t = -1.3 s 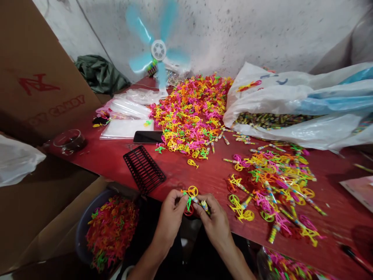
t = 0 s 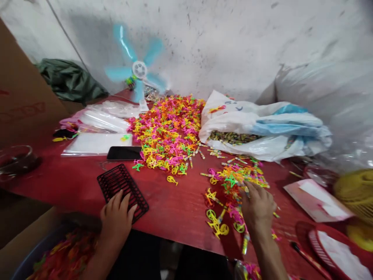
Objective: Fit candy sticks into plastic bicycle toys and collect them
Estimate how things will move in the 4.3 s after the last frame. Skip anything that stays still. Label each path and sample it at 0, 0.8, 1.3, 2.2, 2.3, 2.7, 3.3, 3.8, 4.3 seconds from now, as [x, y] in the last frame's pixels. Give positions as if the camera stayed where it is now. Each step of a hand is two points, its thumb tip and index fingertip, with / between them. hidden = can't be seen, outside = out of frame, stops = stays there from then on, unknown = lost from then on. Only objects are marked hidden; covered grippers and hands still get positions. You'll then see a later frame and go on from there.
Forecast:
black plastic slotted rack: [122, 192] [137, 201] [138, 199] [132, 201] [132, 201] [132, 201] [132, 201] [132, 201] [146, 213]
green toy bicycle with yellow handlebar: hidden hidden [189, 168] [172, 210] [168, 217] [164, 219] [164, 224] [167, 221] [196, 209]
wrapped candy stick: hidden [194, 160] [198, 165] [184, 213] [179, 221] [173, 215] [169, 220] [171, 222] [201, 213]
left hand: [131, 203]/[130, 194] [141, 210]/[143, 201] [143, 208]/[144, 199] [165, 208]/[169, 208] [163, 207]/[173, 218] [166, 212]/[165, 215] [164, 214]/[161, 220] [167, 215]/[167, 217] [136, 239]/[139, 216]
right hand: [242, 187]/[241, 183] [194, 162]/[192, 160] [192, 163]/[196, 172] [175, 214]/[172, 209] [174, 224]/[165, 219] [175, 220]/[173, 216] [170, 222]/[169, 225] [172, 225]/[169, 227] [200, 214]/[199, 213]

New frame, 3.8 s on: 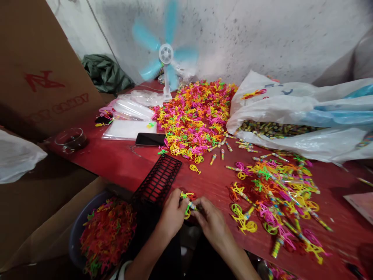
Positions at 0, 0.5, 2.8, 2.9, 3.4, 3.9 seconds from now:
black plastic slotted rack: [157, 181] [169, 194] hidden hidden [208, 203] [210, 199]
green toy bicycle with yellow handlebar: [188, 205] [218, 199] [176, 189] stops
wrapped candy stick: [192, 206] [224, 204] hidden hidden hidden hidden
left hand: [189, 199]/[188, 201] [158, 214]/[162, 196] [169, 193]/[174, 187] [172, 198]/[175, 186] [170, 191]/[176, 182] [178, 189]/[179, 183]
right hand: [193, 208]/[190, 210] [223, 205]/[221, 204] [156, 191]/[153, 186] [175, 191]/[171, 187] [190, 190]/[184, 184] [270, 193]/[271, 196]

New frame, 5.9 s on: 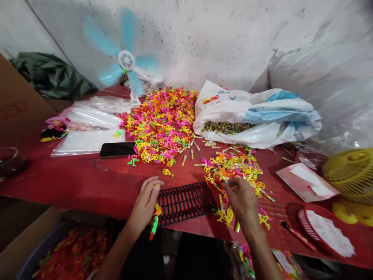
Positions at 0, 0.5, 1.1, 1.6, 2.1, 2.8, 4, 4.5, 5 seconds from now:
black plastic slotted rack: [184, 203] [173, 209] [188, 202] [186, 204] [184, 202] [176, 207] [186, 203] [184, 203] [182, 203]
orange toy bicycle with candy stick: [218, 177] [185, 186] [170, 189] hidden hidden [159, 200] hidden hidden hidden
yellow toy bicycle with pink wheel: hidden hidden hidden hidden [212, 162] [182, 183] hidden hidden hidden
pink toy bicycle with candy stick: hidden hidden hidden hidden hidden hidden [209, 160] [225, 156] [196, 171]
left hand: [157, 186]/[163, 185] [174, 186]/[177, 186] [157, 180]/[162, 178] [162, 182]/[165, 183] [161, 182]/[164, 183] [172, 179]/[177, 179] [167, 184]/[165, 185] unknown
right hand: [222, 182]/[226, 185] [177, 200]/[182, 196] [161, 192]/[163, 193] [180, 187]/[173, 184] [218, 164]/[221, 168] [180, 193]/[178, 199] [198, 161]/[197, 164] [276, 158]/[283, 152] [190, 176]/[189, 180]

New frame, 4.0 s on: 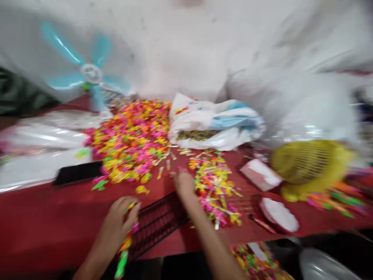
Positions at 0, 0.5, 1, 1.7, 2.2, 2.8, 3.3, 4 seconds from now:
green toy bicycle with orange and red wheels: [122, 262] hidden hidden [116, 270] [116, 273] hidden hidden hidden
pink toy bicycle with candy stick: [181, 170] [191, 167] [168, 185] [153, 237] [131, 261] [129, 264] [130, 263] [127, 266]
right hand: [171, 173]/[170, 176] [230, 163]/[235, 157] [162, 192]/[162, 195] [138, 244]/[141, 240] [139, 252]/[127, 255] [134, 251]/[120, 241] [214, 224]/[218, 229] [136, 246]/[139, 243]

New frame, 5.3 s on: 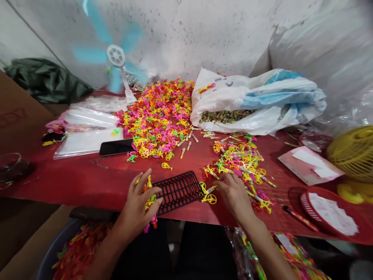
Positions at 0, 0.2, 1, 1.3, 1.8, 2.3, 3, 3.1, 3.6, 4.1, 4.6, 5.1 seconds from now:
black plastic slotted rack: [174, 193] [173, 191] [173, 192] [174, 189] [174, 189] [175, 190] [182, 195] [183, 195] [178, 196] [184, 194] stops
green toy bicycle with orange and red wheels: hidden hidden [142, 223] [143, 224] [142, 224] [145, 222] [150, 224] [150, 224] [149, 226] [150, 224] [151, 226] [151, 227]
pink toy bicycle with candy stick: [147, 227] [150, 226] [149, 222] [149, 221] [149, 223] [151, 221] [156, 223] [156, 223] [155, 225] [156, 223] [157, 225] [157, 226]
pink toy bicycle with red wheel: [154, 220] [157, 219] [155, 217] [156, 217] [155, 219] [158, 217] [164, 219] [163, 220] [163, 221] stops
green toy bicycle with two yellow wheels: [207, 193] [210, 186] [171, 177] [157, 179] [153, 190] [155, 193] [161, 194] stops
yellow toy bicycle with orange and red wheels: hidden hidden hidden hidden [207, 171] [211, 169] [209, 160] [206, 157] [181, 178] [171, 181] [175, 180] [173, 184]
left hand: [158, 197]/[162, 192] [155, 198]/[156, 180] [159, 175]/[160, 164] [149, 175]/[154, 174] [155, 176]/[155, 171] [157, 178]/[159, 179] [166, 180]/[165, 172] [165, 178]/[164, 170] [169, 175]/[175, 172] [161, 172]/[165, 172] unknown
right hand: [220, 185]/[215, 185] [224, 180]/[220, 180] [167, 187]/[169, 184] [153, 187]/[154, 186] [156, 188]/[147, 186] [215, 176]/[213, 177] [211, 166]/[212, 166] [206, 164]/[209, 165] [175, 190]/[178, 191] [166, 187]/[165, 184] [167, 185]/[169, 186] [168, 190]/[168, 189]

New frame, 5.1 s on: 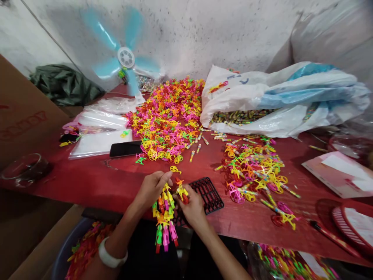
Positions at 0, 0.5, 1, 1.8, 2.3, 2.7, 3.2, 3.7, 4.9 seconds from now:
black plastic slotted rack: [194, 202] [194, 200] [189, 197] [190, 200] [192, 197] [191, 198] [191, 197] [189, 201] [192, 192]
yellow toy bicycle with orange and red wheels: [182, 191] [176, 197] [176, 194] hidden hidden hidden hidden hidden hidden
yellow toy bicycle with red wheels: hidden hidden [236, 169] [204, 195] [194, 213] [181, 224] [181, 222] [179, 229] [180, 222]
magenta toy bicycle with candy stick: [235, 192] [235, 192] [235, 192] [235, 192] [235, 192] [235, 192] [235, 192] [232, 189] [183, 183]
left hand: [171, 172]/[170, 185] [177, 182]/[176, 186] [175, 179]/[173, 184] [181, 188]/[186, 179] [174, 194]/[180, 184] [179, 203]/[182, 189] [183, 204]/[184, 193] [181, 202]/[184, 184] [176, 182]/[178, 173]
right hand: [176, 195]/[176, 194] [179, 199]/[167, 187] [243, 172]/[238, 173] [198, 203]/[199, 207] [184, 216]/[181, 213] [186, 223]/[173, 213] [181, 217]/[169, 210] [246, 188]/[241, 188] [183, 191]/[176, 190]

